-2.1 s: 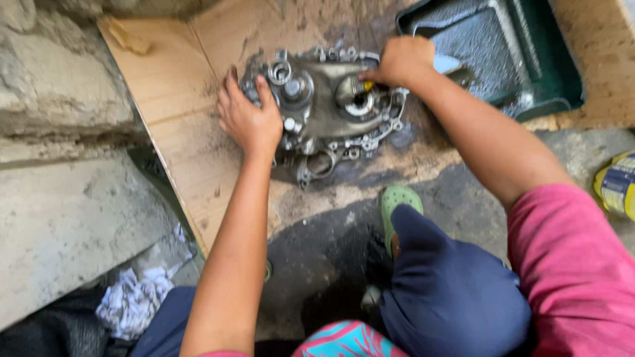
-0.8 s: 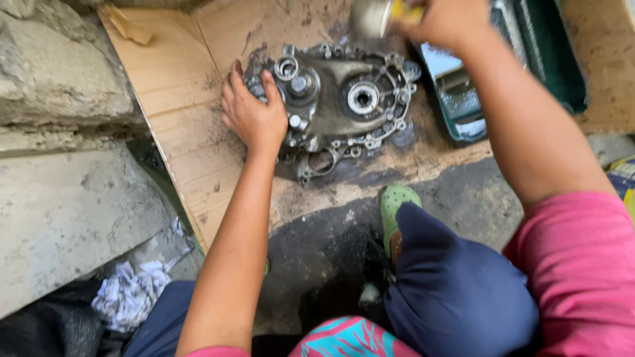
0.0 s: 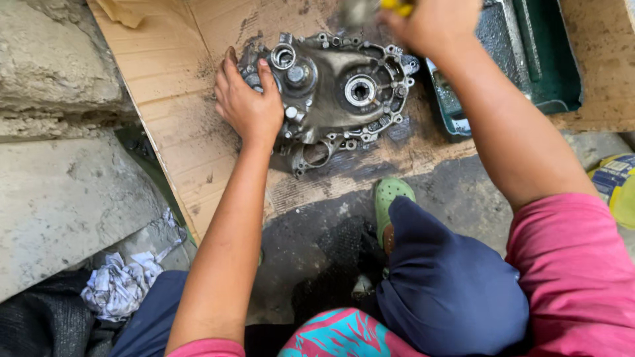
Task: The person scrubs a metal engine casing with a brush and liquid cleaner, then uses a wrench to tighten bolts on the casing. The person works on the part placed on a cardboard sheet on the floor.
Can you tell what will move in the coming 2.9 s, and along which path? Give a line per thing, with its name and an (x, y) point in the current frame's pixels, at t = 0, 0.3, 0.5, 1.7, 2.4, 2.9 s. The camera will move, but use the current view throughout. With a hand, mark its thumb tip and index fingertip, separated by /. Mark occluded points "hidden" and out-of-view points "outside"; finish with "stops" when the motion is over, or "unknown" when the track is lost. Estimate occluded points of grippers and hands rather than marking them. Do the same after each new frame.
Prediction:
yellow-handled brush: (387, 6) (383, 2) (346, 53) (343, 59) (367, 80) outside
left hand: (264, 62)/(229, 50) (263, 61)/(226, 48) (262, 60)/(227, 46) (252, 53)/(222, 40) (251, 55)/(221, 44) (247, 60)/(218, 47)
right hand: (374, 32)/(401, 12) (376, 21)/(405, 10) (360, 53)/(381, 47) (343, 68)/(374, 38) (376, 88)/(396, 66) (370, 12)/outside

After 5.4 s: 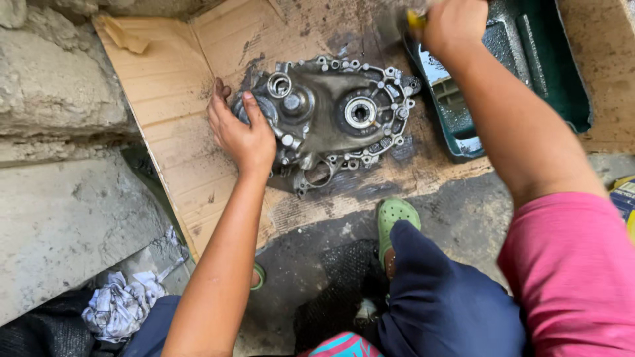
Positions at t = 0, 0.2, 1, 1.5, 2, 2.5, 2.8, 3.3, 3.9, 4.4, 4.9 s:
yellow-handled brush: (411, 20) (404, 26) (382, 46) (390, 43) (447, 102) (511, 211) (552, 159) (546, 137) (551, 141) (555, 153) (605, 125)
dark green plastic tray: (511, 71) (511, 71) (511, 71) (511, 71) (511, 71) (511, 71) (511, 71) (511, 71) (511, 71) (500, 88) (520, 80)
left hand: (249, 95)/(217, 84) (246, 98)/(211, 85) (218, 135)/(224, 129) (217, 138)/(216, 131) (211, 129)/(214, 125) (195, 150)/(189, 148) (118, 223)/(116, 222) (168, 195)/(164, 195) (191, 193)/(189, 190) (186, 196)/(184, 194) (169, 198)/(168, 193)
right hand: (416, 39)/(440, 21) (395, 10)/(419, 7) (375, 57)/(391, 47) (386, 60)/(395, 53) (438, 120)/(450, 117) (505, 222)/(517, 221) (525, 158)/(532, 165) (510, 123)/(524, 129) (512, 123)/(518, 138) (516, 151)/(527, 148) (567, 146)/(576, 150)

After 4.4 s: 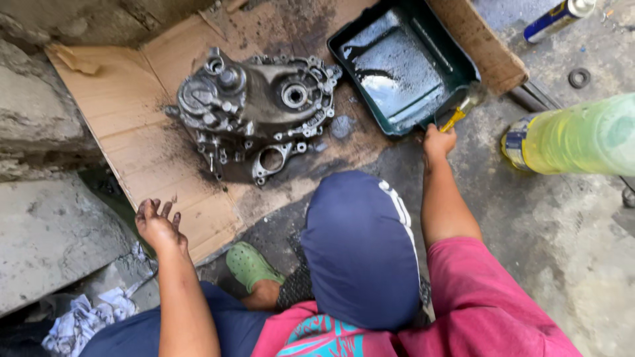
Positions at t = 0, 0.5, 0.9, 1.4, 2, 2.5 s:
yellow-handled brush: (458, 114) (480, 84) (556, 162) (583, 354) (550, 289) (544, 274)
dark green plastic tray: (402, 67) (411, 57) (449, 129) (547, 271) (568, 276) (568, 276)
left hand: (148, 201)/(147, 201) (130, 202)/(130, 200) (135, 186)/(140, 183) (158, 166)/(158, 158) (171, 143)/(171, 137) (200, 107)/(188, 104)
right hand: (431, 118)/(439, 115) (461, 103)/(469, 106) (527, 177)/(531, 179) (543, 324)/(546, 333) (531, 287)/(545, 296) (544, 259)/(560, 265)

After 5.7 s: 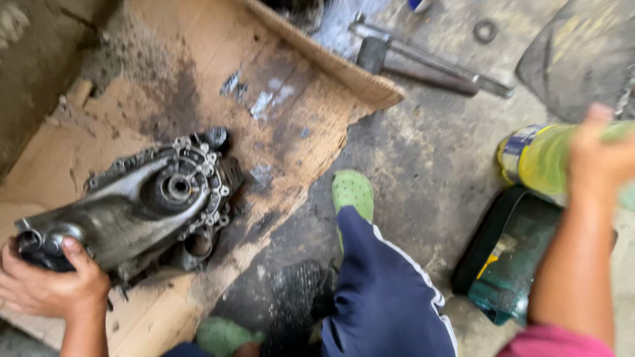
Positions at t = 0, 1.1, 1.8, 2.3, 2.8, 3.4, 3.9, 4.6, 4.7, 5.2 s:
metal engine casing: (129, 213) (130, 219) (140, 215) (147, 217) (148, 207) (147, 215) stops
flat steel pry bar: (432, 60) (425, 112) (430, 167) (420, 155) (412, 174) (326, 203) (312, 198) (299, 185) (300, 184) (300, 201)
long thin steel wrench: (446, 69) (406, 98) (417, 157) (390, 216) stops
left hand: (73, 248)/(18, 250) (71, 265)/(17, 275) (74, 239)/(4, 248) (83, 219)/(12, 231) (87, 200)/(19, 208) (88, 212)/(21, 220) (87, 212)/(20, 221) (81, 216)/(17, 223) stops

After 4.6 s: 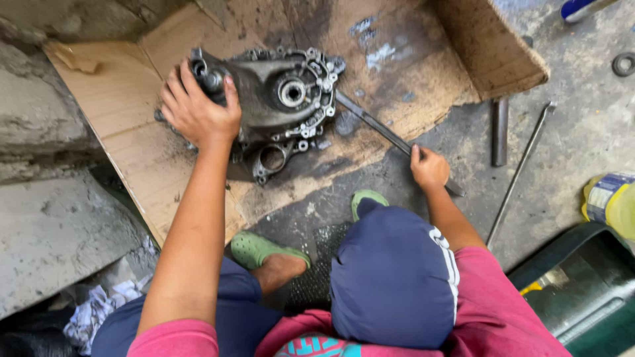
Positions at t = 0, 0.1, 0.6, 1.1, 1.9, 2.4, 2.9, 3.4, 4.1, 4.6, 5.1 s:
flat steel pry bar: (395, 140) (396, 139) (390, 155) (405, 149) (402, 142) (396, 139) (388, 152) (386, 146) (386, 149) (387, 148) (381, 148)
left hand: (228, 78)/(183, 59) (227, 78)/(182, 59) (227, 78)/(181, 59) (227, 80)/(181, 59) (235, 111)/(182, 63) stops
right hand: (413, 143)/(418, 149) (412, 141)/(417, 147) (396, 162)/(411, 166) (409, 158)/(426, 168) (405, 150)/(422, 161) (402, 147)/(418, 158) (395, 162)/(409, 171) (393, 155)/(405, 157) (391, 159)/(406, 170) (389, 159)/(403, 170) (386, 159)/(399, 168)

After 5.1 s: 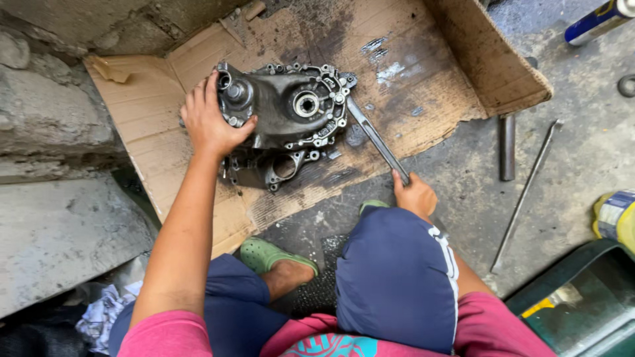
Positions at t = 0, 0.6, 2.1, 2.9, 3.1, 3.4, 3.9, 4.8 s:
metal engine casing: (278, 119) (277, 115) (280, 117) (271, 120) (266, 122) (265, 126) (267, 124) (260, 129)
flat steel pry bar: (391, 161) (391, 161) (409, 148) (396, 143) (392, 154) (360, 172) (356, 172) (366, 166)
left hand: (252, 118)/(212, 71) (248, 122)/(209, 74) (250, 123)/(212, 75) (259, 117)/(211, 74) (255, 126)/(215, 89) (257, 121)/(218, 85) (257, 124)/(217, 89) (256, 124)/(215, 84)
right hand: (395, 172)/(408, 181) (395, 177)/(406, 186) (419, 159)/(433, 161) (404, 170)/(420, 167) (403, 190)/(420, 185) (390, 198)/(407, 191) (371, 203)/(388, 194) (401, 192)/(419, 181)

